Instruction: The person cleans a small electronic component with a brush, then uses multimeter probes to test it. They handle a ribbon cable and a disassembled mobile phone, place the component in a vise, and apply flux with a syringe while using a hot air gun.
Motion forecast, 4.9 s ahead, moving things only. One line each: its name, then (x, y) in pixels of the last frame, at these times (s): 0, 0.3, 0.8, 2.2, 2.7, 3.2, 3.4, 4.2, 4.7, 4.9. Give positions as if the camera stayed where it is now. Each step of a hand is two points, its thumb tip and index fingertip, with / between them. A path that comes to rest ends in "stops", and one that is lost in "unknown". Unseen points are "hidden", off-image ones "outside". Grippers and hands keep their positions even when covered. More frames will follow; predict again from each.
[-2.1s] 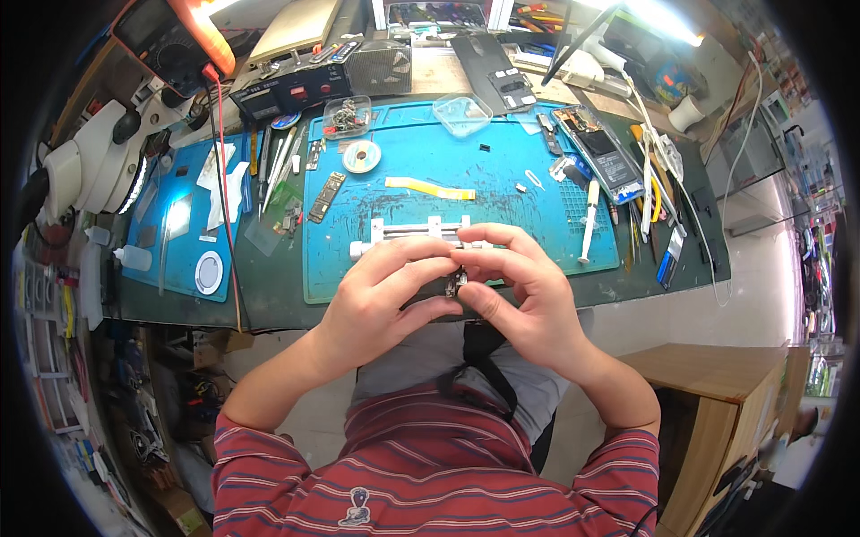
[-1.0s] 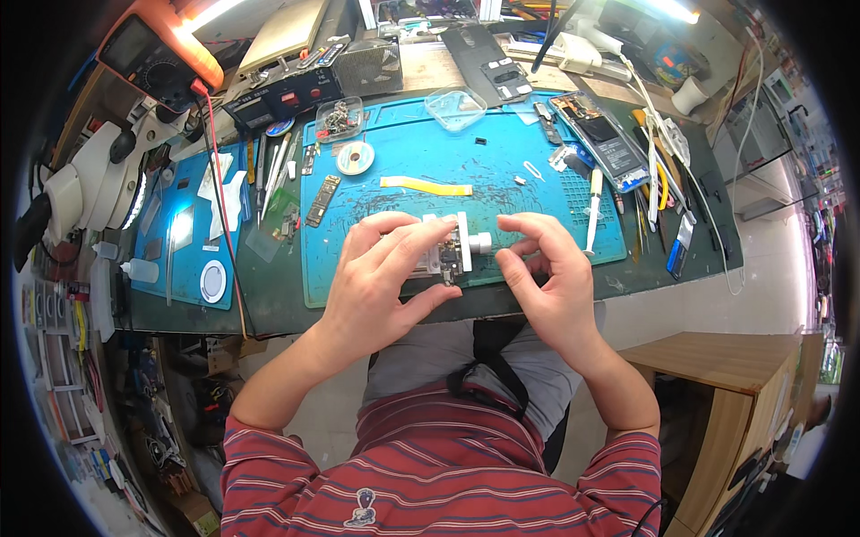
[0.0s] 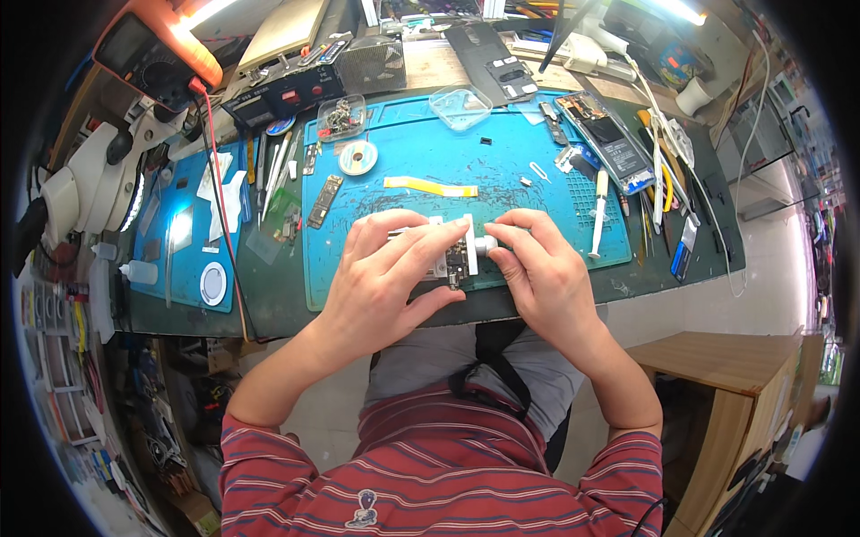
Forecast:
left hand: (451, 297)/(464, 226) (453, 296)/(467, 222) (453, 297)/(459, 257) (453, 300)/(463, 235) (453, 300)/(464, 235) (452, 301)/(465, 237) (451, 303)/(465, 236) (452, 302)/(465, 237) (416, 291)/(408, 219) (400, 289)/(379, 199)

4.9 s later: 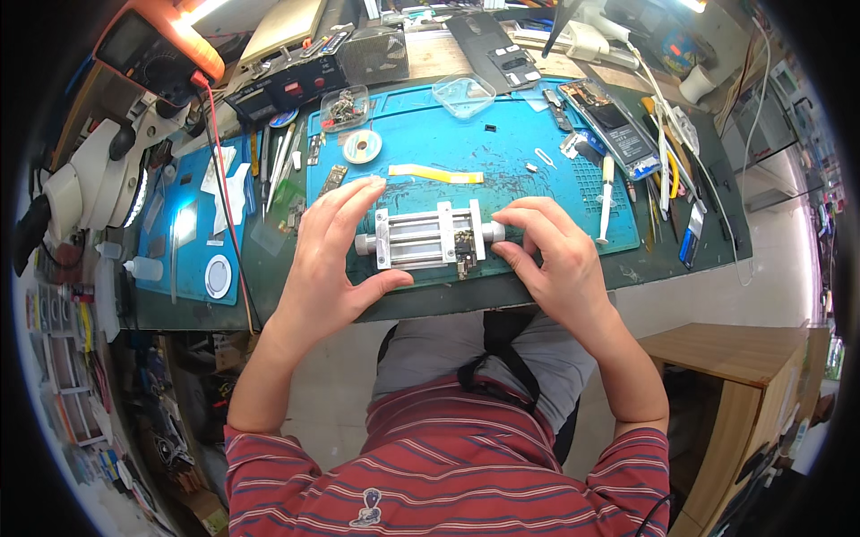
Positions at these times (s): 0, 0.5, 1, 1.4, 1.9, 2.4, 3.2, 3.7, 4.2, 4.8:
left hand: (407, 277)/(384, 186) (409, 277)/(388, 185) (331, 414)/(297, 401) outside (127, 100)/(130, 69) unknown
right hand: (503, 249)/(505, 223) (504, 240)/(506, 215) (635, 188)/(626, 157) unknown

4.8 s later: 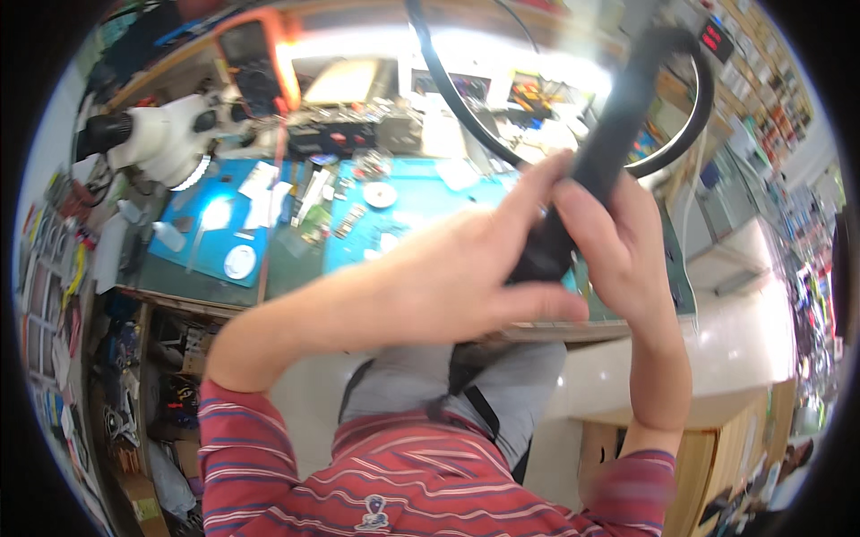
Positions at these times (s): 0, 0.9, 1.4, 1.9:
black hot air gun: (583, 188) (613, 221) (541, 165) (391, 169)
left hand: (564, 281)/(567, 183) outside (376, 1)/outside (417, 107)/(428, 131)
right hand: (557, 194)/(552, 190) (619, 204)/(599, 194) (528, 140)/(540, 138) (536, 283)/(559, 255)

